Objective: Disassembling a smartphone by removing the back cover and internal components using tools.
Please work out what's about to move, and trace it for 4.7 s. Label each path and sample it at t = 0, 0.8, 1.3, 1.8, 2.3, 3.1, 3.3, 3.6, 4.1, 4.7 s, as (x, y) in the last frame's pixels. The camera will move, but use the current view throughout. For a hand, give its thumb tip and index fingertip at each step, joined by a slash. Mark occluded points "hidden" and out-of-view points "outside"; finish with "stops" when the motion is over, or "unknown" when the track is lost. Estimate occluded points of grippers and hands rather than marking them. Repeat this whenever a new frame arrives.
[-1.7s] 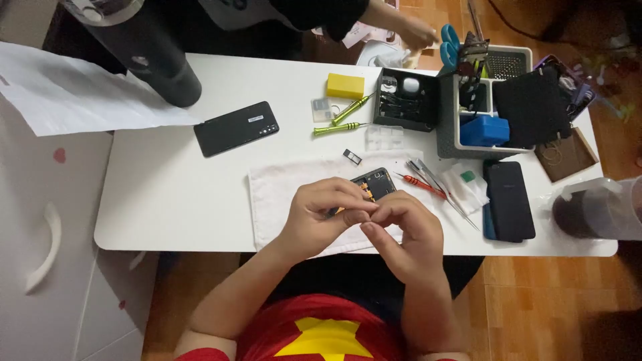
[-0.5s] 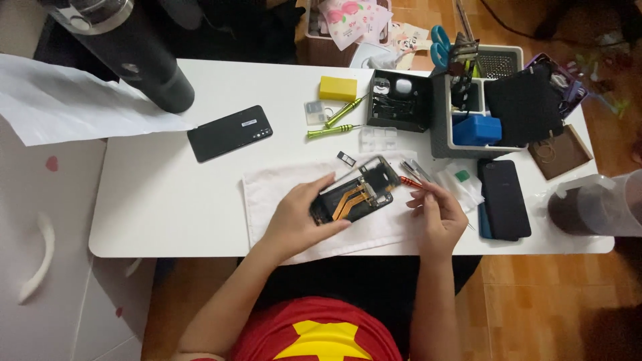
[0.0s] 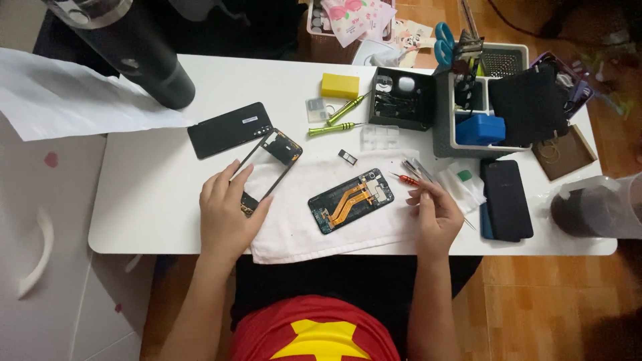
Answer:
black phone midframe: (263, 172) (259, 155) (239, 154) (277, 134) (284, 181) (270, 174) stops
left hand: (269, 198)/(250, 167) (242, 175)/(244, 165) (216, 143)/(214, 142) (240, 138)/(254, 136) (254, 173)/(259, 164) (337, 228)/(336, 182) (329, 219)/(336, 182) (329, 219)/(330, 181) (331, 237)/(334, 234) (341, 214)/(346, 194)
right hand: (426, 194)/(419, 183) (418, 192)/(410, 182) (416, 192)/(408, 182) (414, 193)/(406, 182) (409, 193)/(403, 183) (404, 195)/(399, 187) (422, 195)/(425, 190) (419, 195)/(422, 186) (362, 228)/(354, 216) (369, 194)/(362, 188)

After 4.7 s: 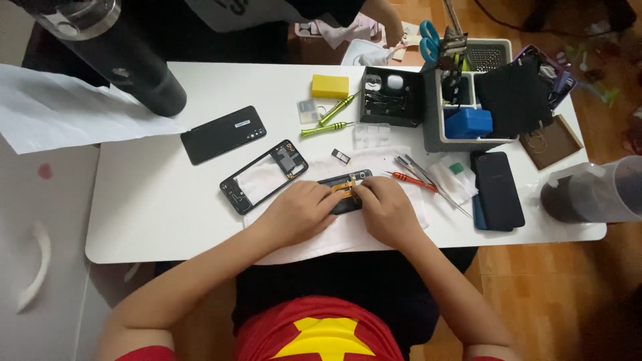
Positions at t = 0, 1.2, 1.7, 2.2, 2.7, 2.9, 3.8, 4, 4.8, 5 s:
long silver tweezers: (439, 187) (426, 174) (439, 168) (407, 171) (493, 182) (468, 182) (503, 188) (499, 206) (428, 180) (424, 178)
short metal tool: (408, 167) (410, 168) (421, 166) (391, 169) (394, 152) (423, 155) (435, 166) stops
left hand: (337, 213)/(341, 193) (318, 219)/(310, 206) (342, 214)/(343, 186) (394, 186)/(388, 142) (409, 154)/(408, 154) (432, 153)/(430, 154) (400, 144)/(398, 142) (363, 196)/(361, 174) (332, 170)/(334, 167) (353, 211)/(344, 177)
right hand: (364, 192)/(357, 187) (432, 182)/(430, 175) (447, 182)/(447, 175) (419, 178)/(415, 177) (494, 191)/(491, 187) (449, 183)/(453, 179) (492, 183)/(491, 175) (524, 215)/(494, 192) (397, 198)/(398, 195) (389, 199)/(392, 198)

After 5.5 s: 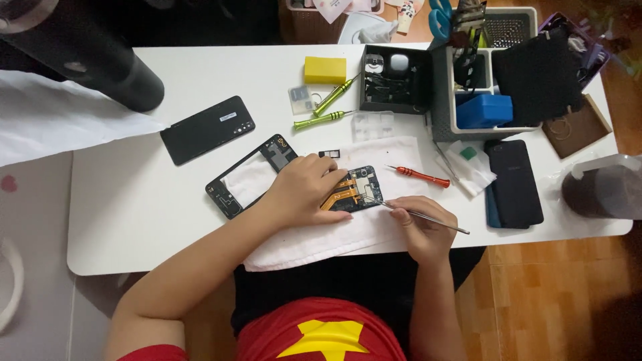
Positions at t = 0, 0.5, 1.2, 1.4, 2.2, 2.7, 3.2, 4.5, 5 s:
long silver tweezers: (423, 217) (418, 226) (417, 230) (408, 228) (394, 229) (391, 231) (388, 231) (417, 238) (415, 244)
left hand: (351, 216)/(343, 172) (351, 216)/(344, 173) (347, 199)/(347, 188) (341, 200)/(339, 194) (348, 203)/(347, 176) (353, 201)/(350, 172) (352, 198)/(356, 170) (351, 194)/(350, 172) (350, 189)/(347, 181)
right hand: (392, 203)/(393, 207) (388, 209)/(388, 212) (386, 209)/(386, 210) (379, 208)/(381, 208) (377, 211)/(370, 204) (376, 213)/(369, 211) (374, 211)/(368, 209) (395, 217)/(397, 216) (396, 227)/(398, 229)

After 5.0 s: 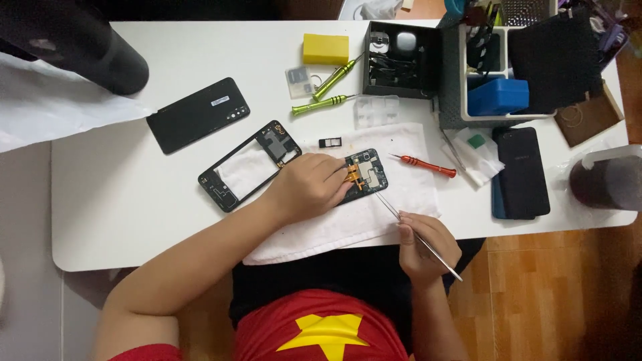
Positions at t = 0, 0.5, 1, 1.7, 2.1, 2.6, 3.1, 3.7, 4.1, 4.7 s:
long silver tweezers: (419, 238) (408, 239) (407, 237) (403, 234) (407, 228) (406, 230) (401, 232) stops
left hand: (352, 180)/(348, 171) (354, 186)/(344, 176) (354, 197)/(344, 173) (349, 221)/(350, 171) (351, 219)/(352, 173) (356, 223)/(364, 173) (357, 223)/(366, 171) (356, 222)/(366, 171) (355, 222)/(365, 171) (354, 217)/(365, 168)
right hand: (400, 220)/(401, 222) (389, 219)/(392, 222) (385, 218)/(388, 218) (385, 216)/(386, 215) (392, 212)/(390, 212) (387, 211)/(389, 210) (385, 215)/(387, 216) (383, 211)/(382, 214) (383, 214)/(382, 215) (383, 219)/(384, 220)

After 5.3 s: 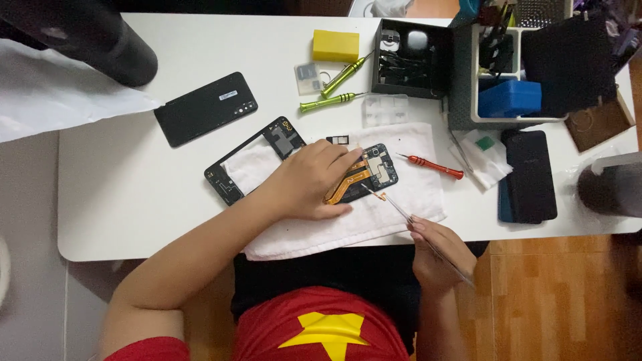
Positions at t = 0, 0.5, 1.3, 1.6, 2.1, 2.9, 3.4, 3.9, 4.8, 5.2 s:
long silver tweezers: (421, 232) (451, 221) (416, 226) (410, 240) (386, 249) (388, 249) (380, 255) stops
small orange flex cable: (379, 195) (420, 173) (413, 178) stops
left hand: (352, 209)/(358, 153) (358, 203)/(362, 156) (363, 205)/(361, 164) (320, 224)/(357, 163) (330, 225)/(360, 163) (331, 226)/(356, 167) (332, 226)/(357, 172) (329, 225)/(355, 173) (334, 214)/(357, 174) (335, 213)/(357, 173)
right hand: (410, 224)/(413, 229) (441, 210)/(443, 211) (398, 215)/(401, 211) (389, 219)/(391, 218) (367, 240)/(368, 235) (370, 242)/(370, 236) (361, 241)/(363, 239) (363, 242)/(365, 237) (364, 242)/(365, 242) (362, 244)/(364, 243)

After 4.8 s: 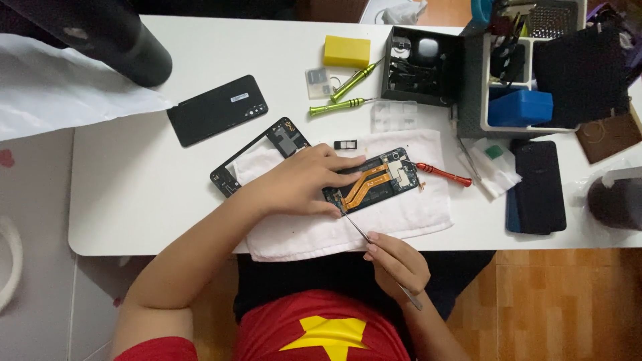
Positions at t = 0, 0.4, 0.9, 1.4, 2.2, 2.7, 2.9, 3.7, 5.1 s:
long silver tweezers: (382, 261) (382, 260) (382, 259) (385, 258) (382, 258) (381, 259) (381, 258) (381, 260) (409, 258)
right hand: (369, 247)/(370, 247) (367, 249)/(369, 248) (370, 246)/(369, 245) (370, 248)/(373, 246) (367, 246)/(368, 244) (366, 248)/(368, 244) (367, 247)/(369, 244) (368, 246)/(366, 246) (395, 246)/(396, 245)

